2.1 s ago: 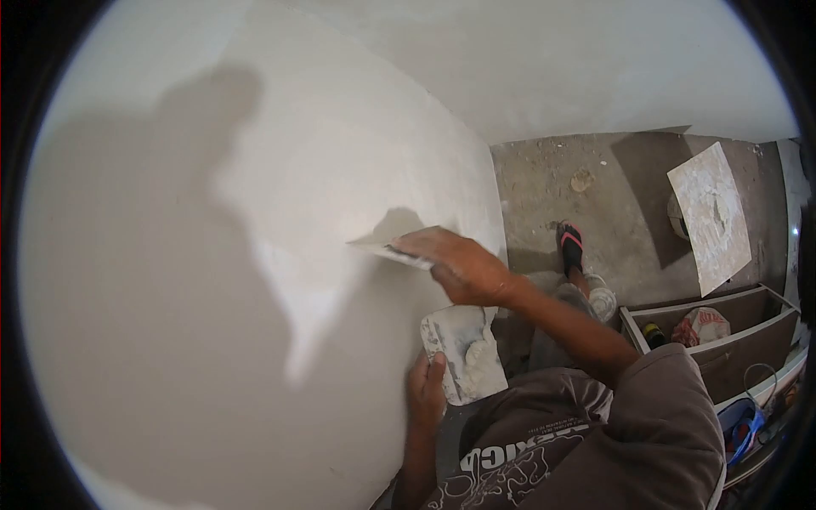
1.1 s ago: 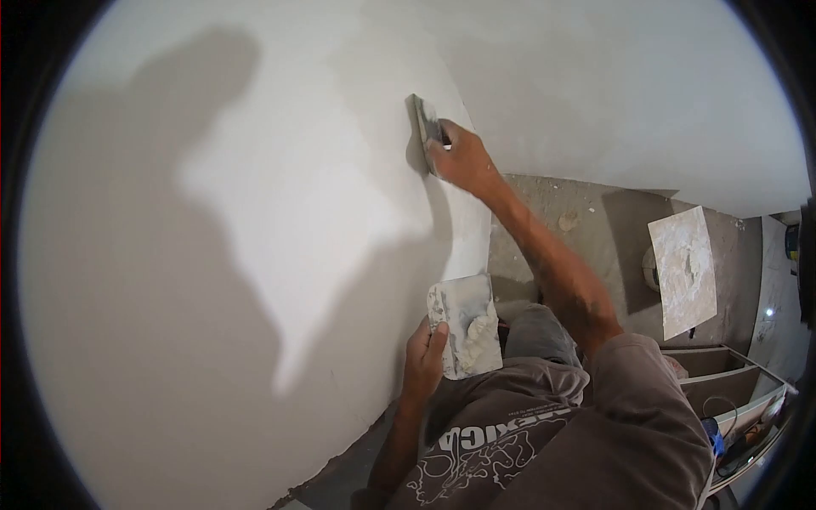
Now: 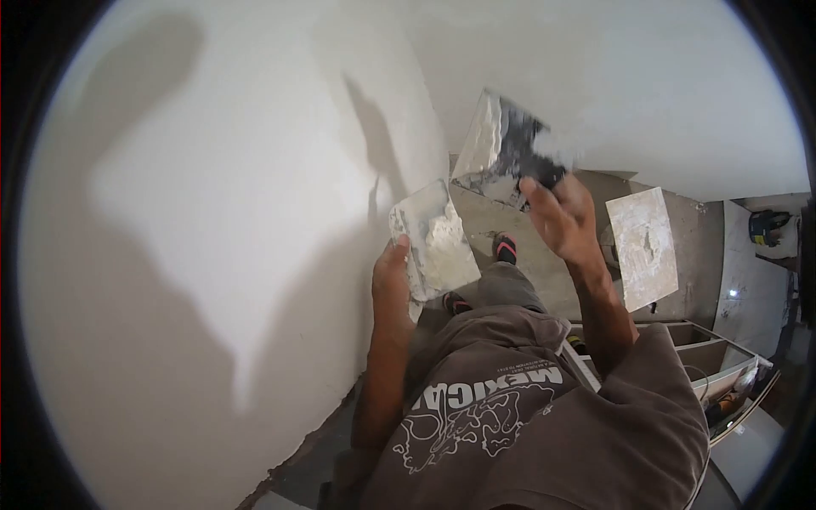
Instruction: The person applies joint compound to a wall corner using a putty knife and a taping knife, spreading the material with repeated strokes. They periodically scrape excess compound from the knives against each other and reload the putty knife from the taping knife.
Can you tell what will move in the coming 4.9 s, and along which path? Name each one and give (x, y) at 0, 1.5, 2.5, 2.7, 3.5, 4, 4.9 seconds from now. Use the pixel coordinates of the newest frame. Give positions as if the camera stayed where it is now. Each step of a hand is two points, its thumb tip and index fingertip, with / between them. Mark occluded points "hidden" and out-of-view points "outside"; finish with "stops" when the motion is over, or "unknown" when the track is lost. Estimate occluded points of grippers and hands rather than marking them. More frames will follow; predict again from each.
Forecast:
steel putty knife with black grip: (507, 150) (577, 170) (540, 138) (540, 136) (552, 153) (543, 154) (592, 113)
compound-covered taping knife with rounded corners: (433, 240) (480, 64) (500, 131) (482, 143) (499, 166) (495, 168) (464, 169)
left hand: (403, 236)/(423, 230) (461, 77)/(459, 71) (493, 159)/(492, 124) (476, 171)/(480, 134) (486, 195)/(511, 134) (476, 203)/(502, 139) (413, 157)/(428, 142)
right hand: (523, 187)/(511, 160) (600, 173)/(589, 160) (569, 130)/(548, 123) (567, 126)/(549, 122) (574, 136)/(559, 137) (565, 140)/(553, 139) (585, 139)/(573, 52)

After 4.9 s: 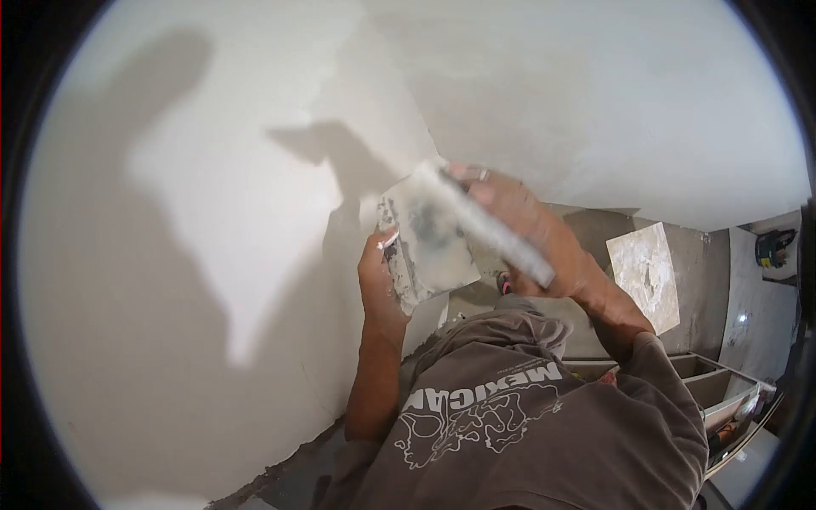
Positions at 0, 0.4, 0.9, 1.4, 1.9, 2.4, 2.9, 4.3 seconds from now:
steel putty knife with black grip: (485, 223) (458, 237) (544, 167) (490, 186) (507, 256) (480, 256) (476, 248) (547, 236)
compound-covered taping knife with rounded corners: (428, 240) (409, 225) (413, 229) (447, 244) (408, 228) (442, 239) (442, 252) (428, 288)
left hand: (387, 233)/(402, 216) (390, 215)/(414, 201) (373, 218)/(391, 203) (414, 229)/(433, 218) (382, 245)/(376, 229) (442, 264)/(429, 248) (464, 282)/(438, 255) (424, 285)/(419, 279)
right hand: (486, 238)/(465, 181) (494, 261)/(459, 243) (570, 167)/(556, 156) (509, 175)/(496, 175) (518, 257)/(511, 259) (498, 248)/(489, 254) (497, 230)/(483, 235) (561, 235)/(557, 232)

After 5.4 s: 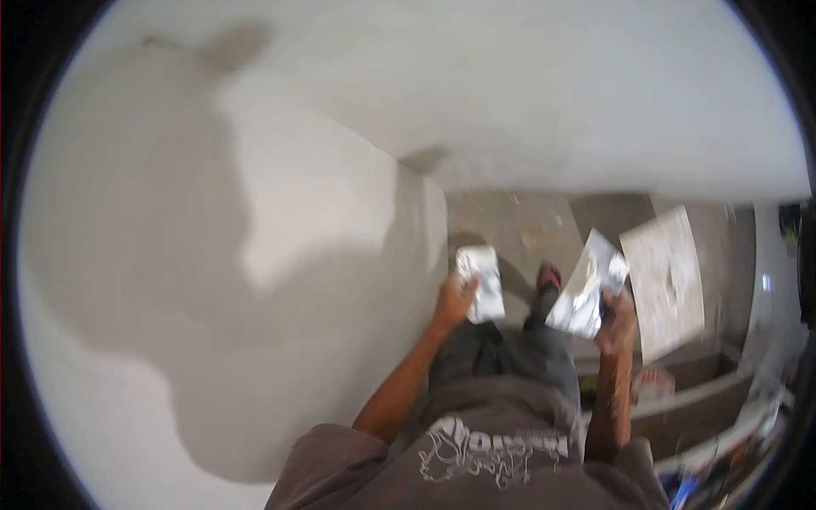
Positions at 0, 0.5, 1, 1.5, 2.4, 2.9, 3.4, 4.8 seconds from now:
steel putty knife with black grip: (589, 284) (558, 270) (573, 287) (575, 279) (593, 297) (579, 411) (586, 304) (157, 261)
compound-covered taping knife with rounded corners: (481, 283) (494, 266) (507, 249) (510, 289) (492, 318) (543, 366) (505, 364) (503, 326)
left hand: (478, 278)/(471, 279) (528, 274)/(520, 267) (517, 264)/(506, 255) (507, 287)/(501, 279) (477, 320)/(474, 316) (513, 366)/(530, 341) (480, 376)/(490, 350) (484, 329)/(489, 313)
right hand: (608, 294)/(598, 268) (585, 271)/(561, 252) (601, 279)/(574, 257) (597, 275)/(576, 254) (610, 294)/(597, 280) (601, 390)/(587, 432) (615, 301)/(593, 308) (113, 259)/(122, 218)

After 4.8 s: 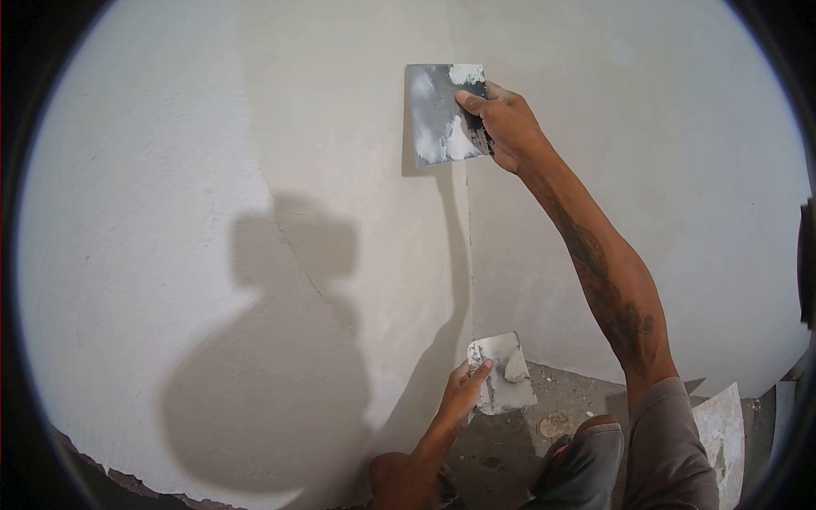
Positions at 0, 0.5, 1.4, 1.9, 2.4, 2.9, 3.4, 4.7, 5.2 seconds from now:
steel putty knife with black grip: (449, 113) (447, 111) (458, 116) (441, 110) (442, 99) (449, 112) (454, 110) (594, 389) (528, 433)
left hand: (488, 362)/(494, 361) (486, 361)/(492, 361) (485, 362)/(491, 361) (485, 361)/(491, 358) (485, 361)/(490, 359) (484, 361)/(491, 358) (485, 361)/(490, 358) (467, 365)/(479, 365) (466, 369)/(479, 363)
right hand: (461, 94)/(453, 96) (461, 93)/(454, 95) (475, 96)/(463, 92) (454, 88)/(445, 87) (456, 81)/(448, 80) (461, 91)/(456, 91) (466, 90)/(463, 92) (610, 401)/(599, 377) (546, 454)/(534, 433)

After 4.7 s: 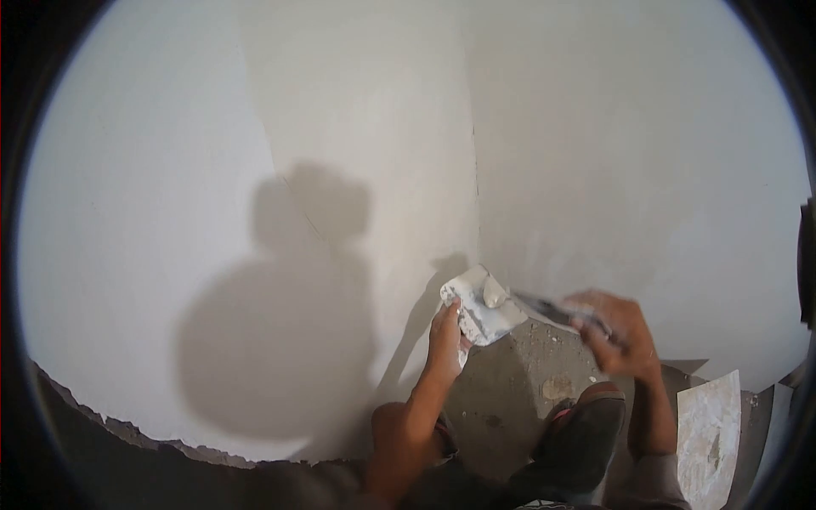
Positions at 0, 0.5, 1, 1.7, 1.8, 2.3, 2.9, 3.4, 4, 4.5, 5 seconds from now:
steel putty knife with black grip: (558, 315) (506, 367) (495, 372) (451, 191) (433, 169) (436, 159) (426, 159) (427, 149) (515, 200) (534, 311) (449, 309)
left hand: (456, 300)/(468, 301) (457, 306)/(471, 303) (454, 307)/(471, 302) (460, 311)/(472, 307) (458, 308)/(471, 303) (456, 304)/(472, 308) (458, 308)/(471, 305) (471, 308)/(484, 312) (462, 310)/(474, 309) (462, 308)/(470, 303) (469, 312)/(469, 299)
right hand: (576, 331)/(563, 303) (525, 394)/(509, 366) (507, 398)/(488, 372) (458, 169)/(456, 160) (437, 147)/(437, 140) (442, 137)/(440, 134) (432, 140)/(426, 138) (434, 127)/(432, 121) (520, 193)/(521, 189) (548, 323)/(539, 308) (452, 308)/(456, 299)

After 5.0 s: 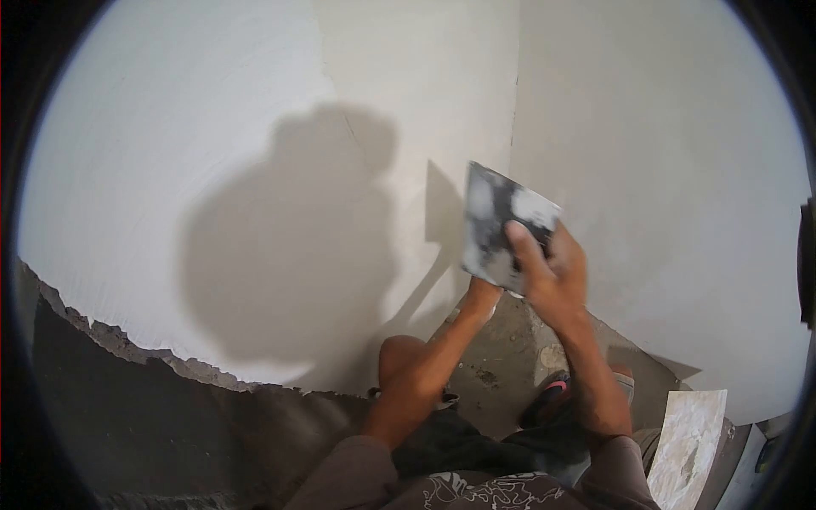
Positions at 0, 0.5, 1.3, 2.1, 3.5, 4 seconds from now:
steel putty knife with black grip: (507, 229) (426, 208) (405, 203) (417, 199) (418, 179) (376, 179)
right hand: (516, 227)/(516, 220) (440, 194)/(441, 186) (409, 183)/(417, 174) (426, 181)/(430, 171) (416, 180)/(430, 180) (379, 183)/(390, 174)

